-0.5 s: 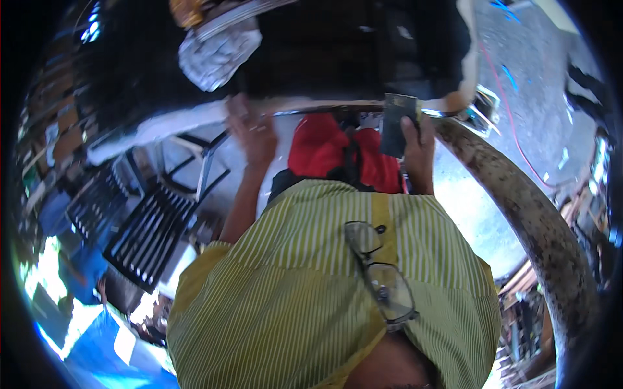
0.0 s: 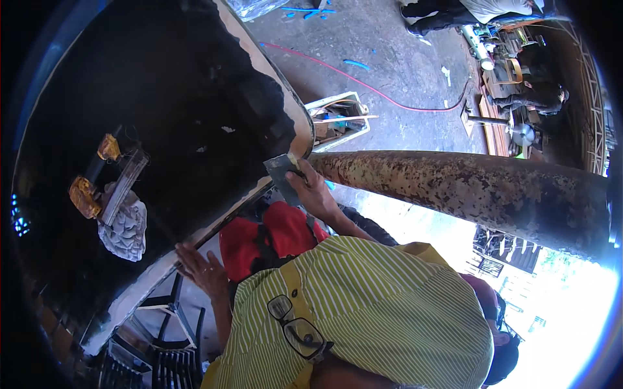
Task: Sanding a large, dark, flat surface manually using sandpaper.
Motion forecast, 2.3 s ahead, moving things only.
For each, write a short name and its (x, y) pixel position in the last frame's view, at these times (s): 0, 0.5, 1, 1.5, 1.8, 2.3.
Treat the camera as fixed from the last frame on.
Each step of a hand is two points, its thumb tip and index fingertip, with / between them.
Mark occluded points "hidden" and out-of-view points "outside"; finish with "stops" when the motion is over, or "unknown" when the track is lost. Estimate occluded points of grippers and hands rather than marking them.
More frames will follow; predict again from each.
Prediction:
dark folded sandpaper block: (283, 176) (238, 197) (226, 219) (198, 210) (180, 230) (187, 228)
left hand: (207, 253)/(183, 245) (236, 231)/(233, 216) (229, 245)/(222, 234) (223, 254)/(204, 242) (136, 263)/(125, 267) (124, 256)/(114, 261)
right hand: (288, 177)/(290, 165) (246, 193)/(248, 185) (224, 214)/(225, 207) (201, 216)/(200, 195) (191, 235)/(183, 217) (190, 237)/(186, 217)

